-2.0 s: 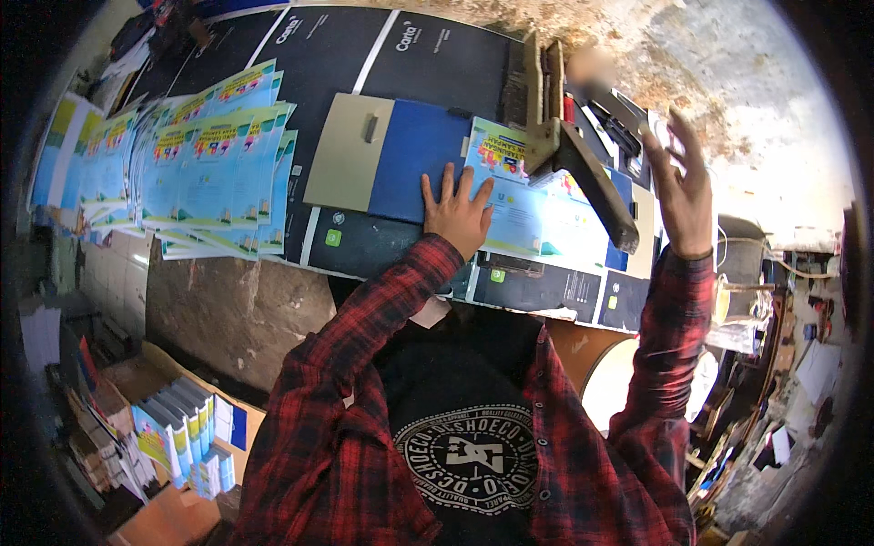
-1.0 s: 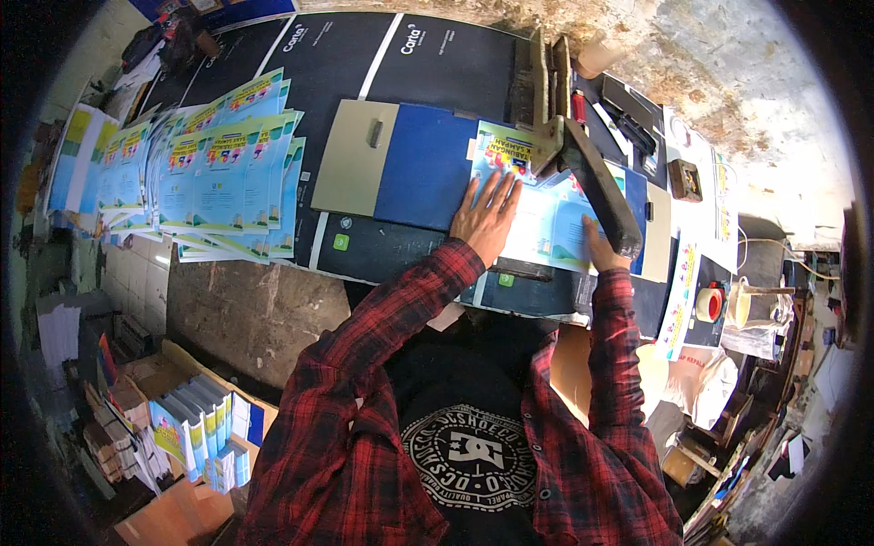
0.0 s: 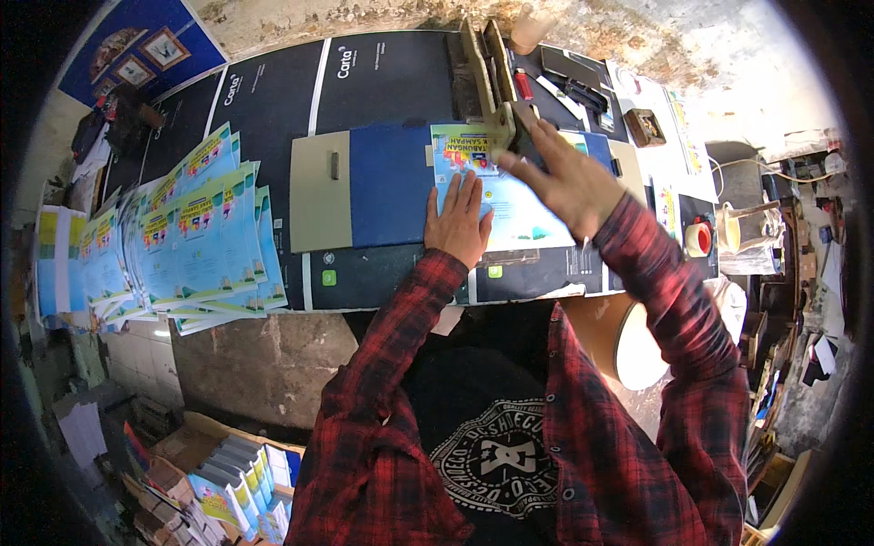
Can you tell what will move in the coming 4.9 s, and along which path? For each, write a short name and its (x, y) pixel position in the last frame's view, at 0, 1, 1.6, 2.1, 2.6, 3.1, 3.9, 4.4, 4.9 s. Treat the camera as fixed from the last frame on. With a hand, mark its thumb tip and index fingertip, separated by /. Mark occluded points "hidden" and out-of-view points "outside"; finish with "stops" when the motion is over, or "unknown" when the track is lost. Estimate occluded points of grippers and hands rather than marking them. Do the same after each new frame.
light blue printed booklet: (508, 187) (534, 192) (521, 186) (504, 189) (486, 191) (473, 190) (468, 194) (437, 198) (438, 186)
heavy-duty stapler with long metal lever: (544, 157) (567, 173) (567, 173) (567, 173) (550, 161) (539, 175) (574, 165) (581, 165) (542, 172)
left hand: (490, 214)/(477, 180) (462, 192)/(432, 178) (365, 179)/(366, 185) (438, 202)/(418, 165) (462, 212)/(434, 178) (468, 213)/(439, 180) (448, 215)/(424, 176) (423, 214)/(396, 178) (422, 214)/(395, 179)
right hand: (511, 173)/(519, 116) (560, 209)/(582, 177) (486, 216)/(512, 174) (503, 224)/(524, 176) (540, 153)/(524, 96) (487, 231)/(538, 166) (564, 183)/(561, 173) (583, 150)/(570, 146) (501, 216)/(541, 154)

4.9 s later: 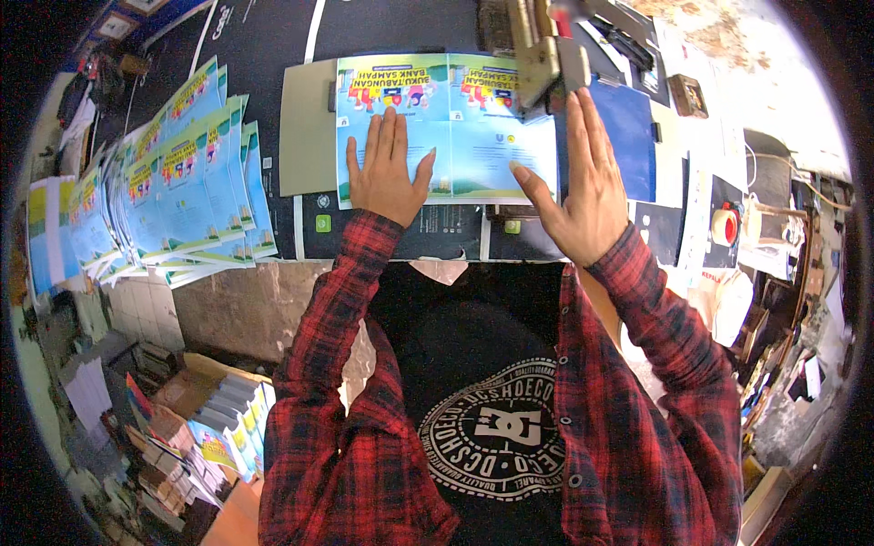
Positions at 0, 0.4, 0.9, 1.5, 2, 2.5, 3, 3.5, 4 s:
light blue printed booklet: (449, 130) (451, 129) (450, 138) (87, 217) stops
light blue printed booklet: (696, 218) (696, 218) (696, 218) (696, 218) (686, 209) (685, 208) (662, 266) (545, 162) (544, 141)
heavy-duty stapler with long metal lever: (582, 123) (585, 121) (628, 137) stops
left hand: (429, 155)/(399, 114) (424, 154)/(395, 115) (336, 129)/(321, 136) (79, 201)/(72, 207) (351, 235)/(347, 197) (484, 317)/(510, 270) (643, 277)/(650, 198) (481, 146)/(478, 139) (427, 109)/(428, 115)
right hand: (524, 168)/(579, 100) (530, 161)/(573, 92) (552, 154)/(559, 139) (659, 247)/(668, 232) (677, 228)/(703, 232) (685, 220)/(700, 228) (685, 278)/(682, 267) (576, 129)/(593, 98) (562, 142)/(590, 120)

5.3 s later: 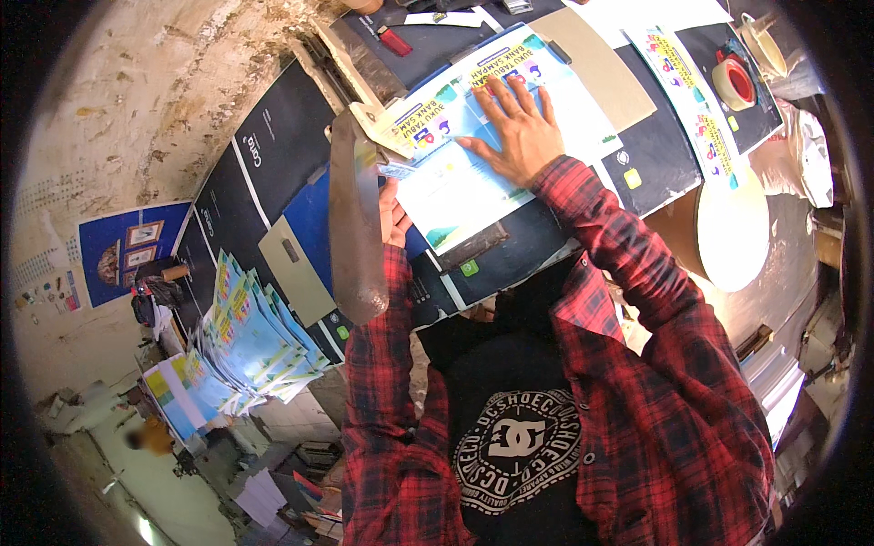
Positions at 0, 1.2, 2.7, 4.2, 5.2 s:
light blue printed booklet: (485, 141) (482, 142) (465, 145) (437, 172) (443, 178)
heavy-duty stapler with long metal lever: (355, 218) (355, 218) (379, 198) (362, 206) (367, 209)
left hand: (391, 178)/(399, 178) (445, 209)/(409, 181) (442, 202)/(411, 173) (414, 224)/(392, 196) (364, 207)/(370, 198)
right hand: (464, 140)/(477, 89) (523, 106)/(544, 50) (376, 204)/(351, 149) (383, 246)/(370, 149) (514, 150)/(523, 98)

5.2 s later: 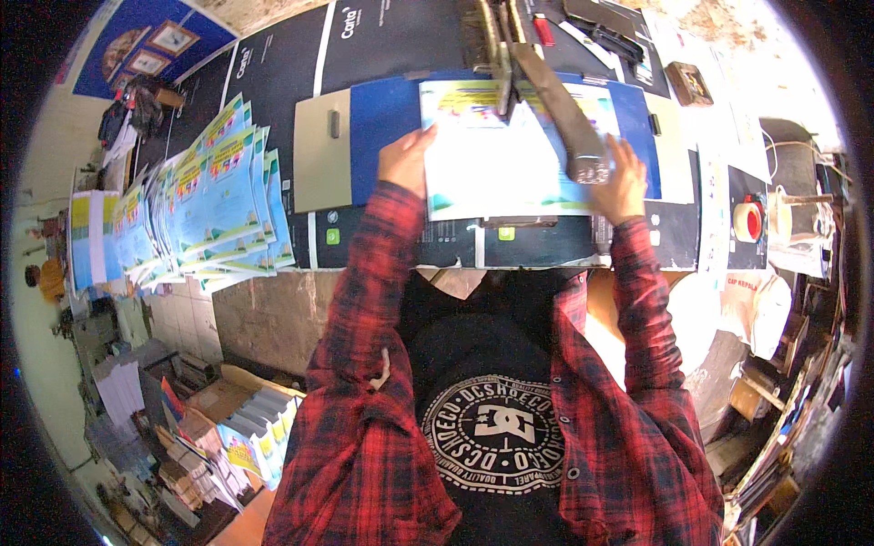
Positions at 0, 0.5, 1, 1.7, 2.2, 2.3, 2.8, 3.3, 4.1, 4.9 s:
light blue printed booklet: (516, 150) (451, 147) (484, 142) (487, 143) (488, 147) (487, 148) (483, 142) (455, 139) (437, 142) (442, 140)
heavy-duty stapler with long metal lever: (563, 113) (563, 113) (563, 113) (563, 113) (543, 116) (540, 120) (573, 104) (573, 104) (544, 113) (559, 110)
left hand: (432, 130)/(432, 129) (364, 137)/(370, 144) (389, 131)/(384, 132) (484, 174)/(460, 133) (486, 178)/(464, 136) (485, 178)/(463, 136) (481, 172)/(456, 132) (451, 170)/(428, 134) (434, 170)/(411, 136) (365, 155)/(335, 144)
right hand: (581, 167)/(609, 136) (510, 164)/(536, 124) (505, 164)/(512, 121) (582, 87)/(568, 43) (482, 171)/(537, 100) (480, 172)/(531, 104) (605, 83)/(591, 81) (588, 129)/(575, 122) (515, 123)/(507, 66) (578, 42)/(565, 41)

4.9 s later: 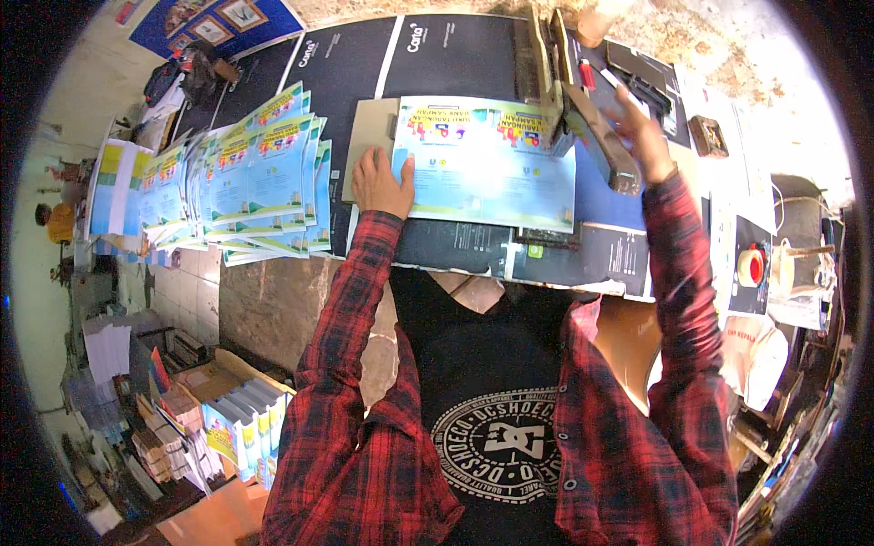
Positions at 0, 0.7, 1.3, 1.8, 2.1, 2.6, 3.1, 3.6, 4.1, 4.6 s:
light blue printed booklet: (488, 162) (253, 184) (169, 186) stops
light blue printed booklet: (720, 257) (720, 257) (720, 257) (720, 257) (716, 254) (715, 250) (714, 251) (713, 256) (585, 218) (566, 184)
left hand: (413, 165)/(386, 150) (160, 186)/(147, 194) (298, 203)/(270, 203) (263, 180)/(257, 171) (272, 190)/(263, 172) (300, 229)/(301, 194) (343, 297)/(328, 248) (658, 293)/(657, 199) (532, 201)/(532, 197) (475, 156)/(481, 156)
right hand: (615, 92)/(603, 90) (651, 254)/(649, 237) (705, 304)/(702, 293) (719, 286)/(724, 281) (703, 266)/(729, 275) (700, 260)/(729, 272) (704, 261)/(727, 272) (728, 268)/(720, 271) (593, 159)/(605, 151) (566, 166)/(589, 148)

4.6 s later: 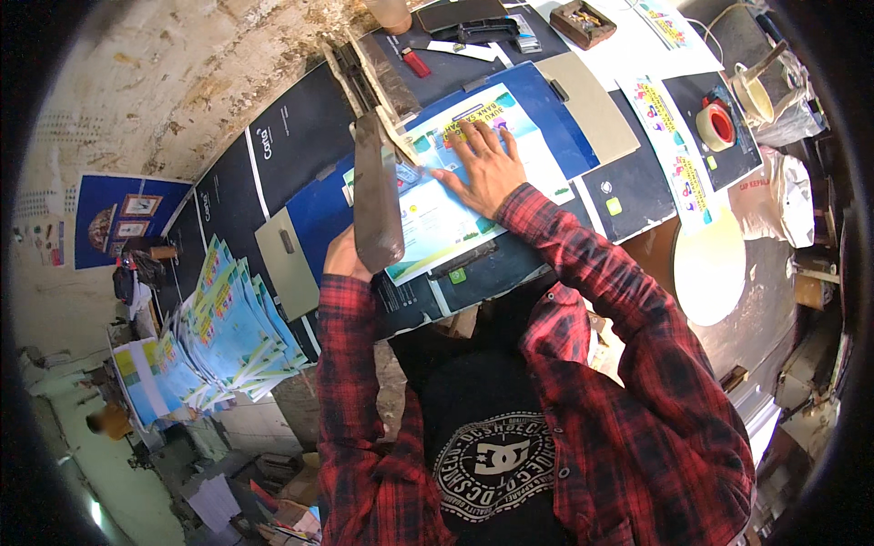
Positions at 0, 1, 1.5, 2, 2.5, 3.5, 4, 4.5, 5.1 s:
light blue printed booklet: (457, 184) (484, 165) (470, 169) (484, 165) (474, 169) (479, 163) (492, 153) (463, 166) (461, 169)
left hand: (363, 217)/(372, 209) (391, 190)/(401, 193) (368, 204)/(377, 203) (394, 191)/(401, 194) (374, 201)/(383, 198) (441, 225)/(411, 195) (448, 213)/(416, 186) (448, 212)/(415, 185) (450, 212)/(423, 185)
right hand: (439, 174)/(455, 135) (477, 148)/(498, 102) (461, 156)/(481, 107) (483, 147)/(501, 99) (459, 155)/(486, 102) (460, 161)/(476, 106) (538, 117)/(544, 78) (380, 218)/(361, 147) (416, 221)/(383, 153)

